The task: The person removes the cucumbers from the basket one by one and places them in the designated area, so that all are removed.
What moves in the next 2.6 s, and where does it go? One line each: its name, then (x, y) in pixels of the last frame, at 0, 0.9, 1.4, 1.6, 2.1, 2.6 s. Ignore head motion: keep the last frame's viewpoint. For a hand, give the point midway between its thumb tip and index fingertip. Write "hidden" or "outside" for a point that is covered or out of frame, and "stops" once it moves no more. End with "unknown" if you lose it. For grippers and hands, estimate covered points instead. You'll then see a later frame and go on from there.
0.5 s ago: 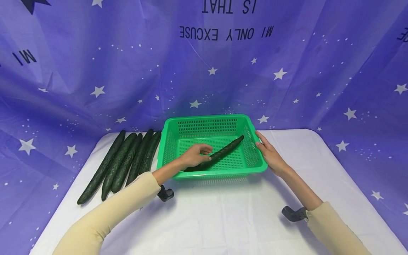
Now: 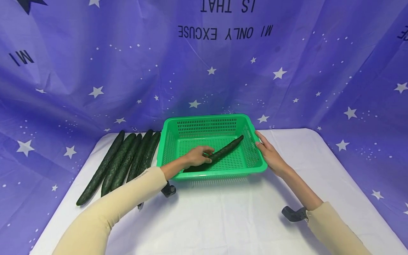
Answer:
long dark green cucumber: (217, 156) (209, 147) (188, 133) (168, 133) (128, 143) (105, 147)
left hand: (212, 156) (208, 147) (186, 132) (167, 132) (124, 140) (100, 147)

